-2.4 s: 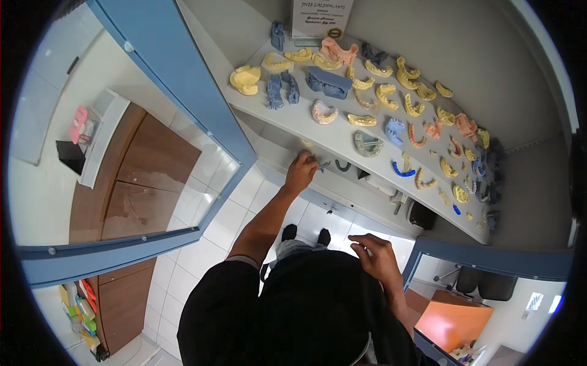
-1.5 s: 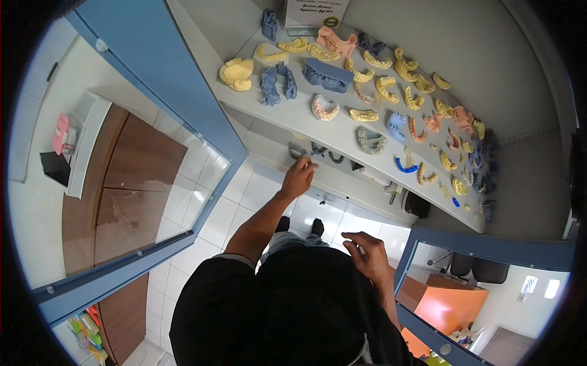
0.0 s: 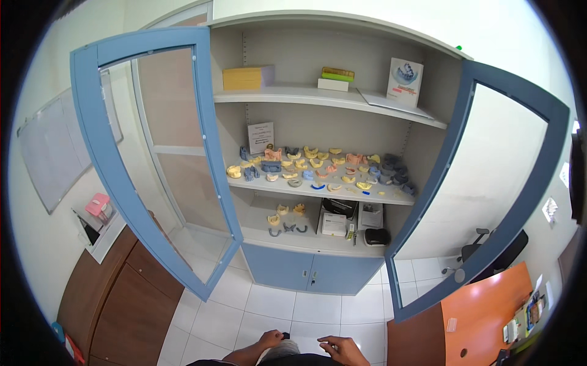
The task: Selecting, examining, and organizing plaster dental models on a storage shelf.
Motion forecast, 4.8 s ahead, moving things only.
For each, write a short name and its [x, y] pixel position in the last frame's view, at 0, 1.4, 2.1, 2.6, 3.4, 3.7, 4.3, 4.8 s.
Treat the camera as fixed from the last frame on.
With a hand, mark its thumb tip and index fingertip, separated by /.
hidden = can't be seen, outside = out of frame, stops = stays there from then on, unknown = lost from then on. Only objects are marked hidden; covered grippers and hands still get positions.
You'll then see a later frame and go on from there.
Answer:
left hand: [285, 335]/[281, 335] [256, 345]/[253, 345] [257, 342]/[254, 342] [275, 302]/[282, 297] [290, 344]/[310, 346] [287, 338]/[312, 348] [283, 331]/[310, 347] [287, 324]/[304, 338]
right hand: [322, 344]/[321, 340] [280, 336]/[279, 331] [281, 330]/[280, 326] [292, 324]/[288, 313] [304, 323]/[305, 322] [292, 326]/[284, 322] [297, 325]/[286, 315] [293, 317]/[285, 312]

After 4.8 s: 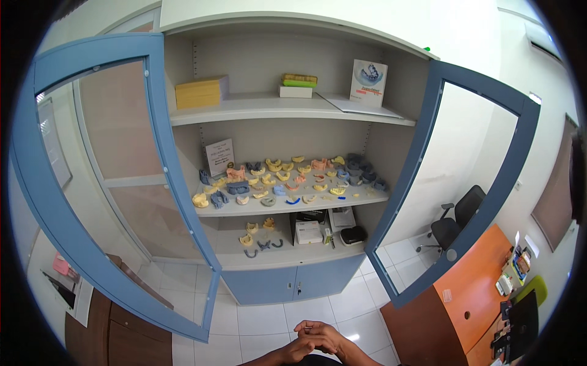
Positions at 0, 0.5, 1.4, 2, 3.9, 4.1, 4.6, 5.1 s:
left hand: [307, 343]/[327, 350] [308, 345]/[319, 348] [295, 85]/[295, 80] [296, 84]/[285, 68] [283, 83]/[276, 70] [285, 86]/[279, 73] [289, 70]/[277, 58] unknown
right hand: [307, 334]/[297, 331] [299, 326]/[290, 324] [316, 291]/[310, 296] [342, 261]/[332, 264] [335, 263]/[328, 266] [336, 264]/[331, 266] [339, 263]/[334, 267] [341, 285]/[335, 281]

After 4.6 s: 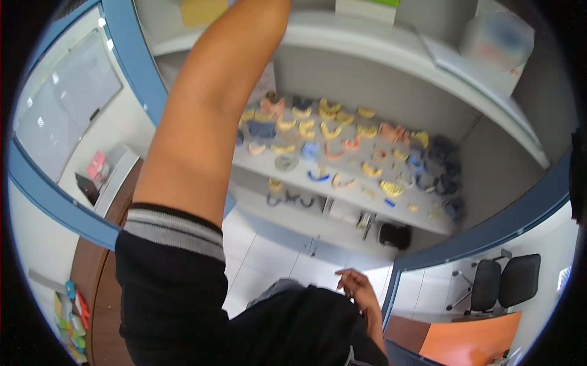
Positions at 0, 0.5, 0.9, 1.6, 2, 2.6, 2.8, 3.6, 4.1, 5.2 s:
small crumpled white tissue: hidden [335, 306] [254, 327] [197, 341] [201, 343] [250, 331] hidden hidden hidden hidden
right hand: [343, 275]/[336, 275] [321, 304]/[319, 295] [244, 330]/[228, 321] [189, 344]/[174, 337] [193, 345]/[177, 337] [236, 329]/[230, 323] [267, 324]/[267, 324] [368, 248]/[368, 251] [391, 178]/[396, 173] [403, 172]/[408, 168]

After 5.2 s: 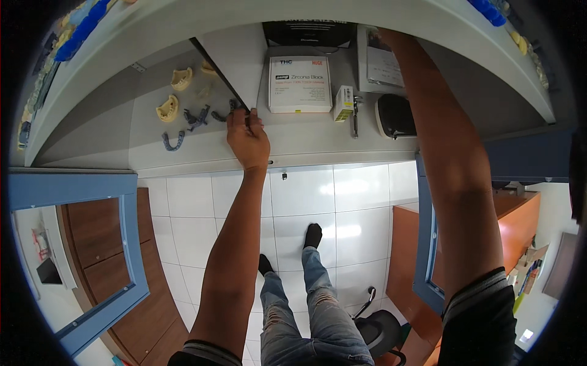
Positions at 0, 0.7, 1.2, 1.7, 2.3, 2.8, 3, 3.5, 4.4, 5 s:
black folder with white inner cover: [267, 46] [268, 48] [251, 77] [249, 79] [248, 72] [264, 60] [266, 46] [259, 66] stops
left hand: [251, 113]/[250, 116] [265, 110]/[252, 111] [262, 117]/[254, 113] [261, 117]/[252, 114] [263, 117]/[254, 112] [264, 118]/[257, 117] [260, 116]/[250, 107] [262, 273]/[270, 270] outside outside
right hand: [377, 5]/outside [391, 8]/outside [296, 136]/[292, 119] [300, 138]/[298, 115] [300, 138]/[302, 112] [300, 140]/[305, 109] [296, 174]/[301, 152] [319, 322]/[316, 319] outside outside/[210, 359]

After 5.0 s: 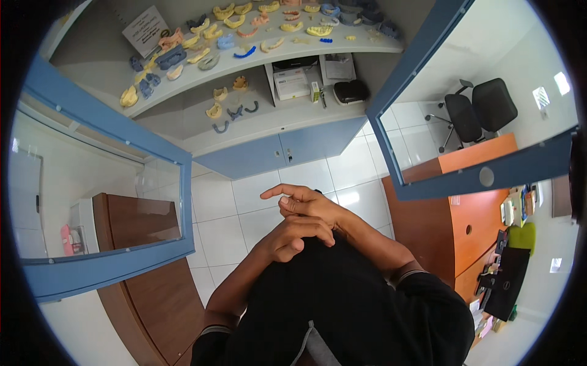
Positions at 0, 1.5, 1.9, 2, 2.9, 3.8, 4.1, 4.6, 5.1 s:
small crumpled white tissue: hidden hidden [324, 137] [310, 144] [305, 196] hidden hidden hidden hidden
clear plastic bag with paper: [338, 69] [338, 69] [338, 69] [338, 69] [348, 62] [286, 168] [291, 186] [298, 191] [298, 194]
left hand: [294, 241]/[327, 242] [345, 144]/[360, 163] [310, 135]/[301, 127] [314, 143]/[302, 137] [299, 190]/[306, 189] [296, 184]/[297, 186] [302, 197]/[300, 197] [309, 202]/[309, 203] [309, 204]/[309, 206]
right hand: [280, 201]/[264, 200] [314, 127]/[301, 131] [312, 119]/[307, 121] [304, 122]/[299, 127] [364, 65]/[365, 64] [353, 70]/[358, 65] [335, 68]/[349, 59] [338, 69]/[355, 60] [364, 78]/[361, 73]

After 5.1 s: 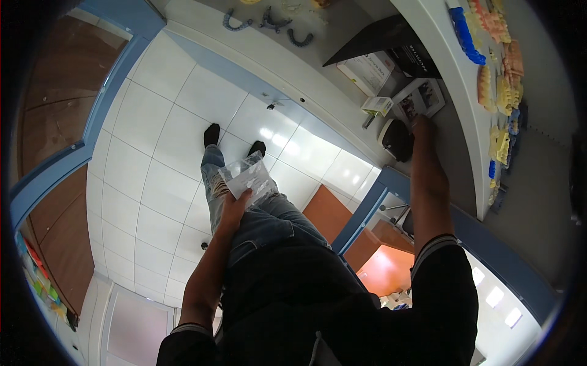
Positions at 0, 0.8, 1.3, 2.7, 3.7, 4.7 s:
clear plastic bag with paper: [248, 179] [248, 182] [248, 182] [264, 179] [347, 181] [344, 186]
white booklet with photos: [419, 102] [424, 103] [435, 108] [433, 99] hidden hidden
left hand: [249, 190]/[247, 186] [251, 190]/[250, 187] [250, 190]/[251, 186] [259, 187]/[259, 183] [291, 172]/[302, 163] [279, 163]/[303, 163]
right hand: [415, 127]/[419, 121] [420, 130]/[421, 122] [421, 132]/[425, 128] [410, 126]/[409, 118] [339, 177]/[339, 168] [331, 190]/[344, 169]

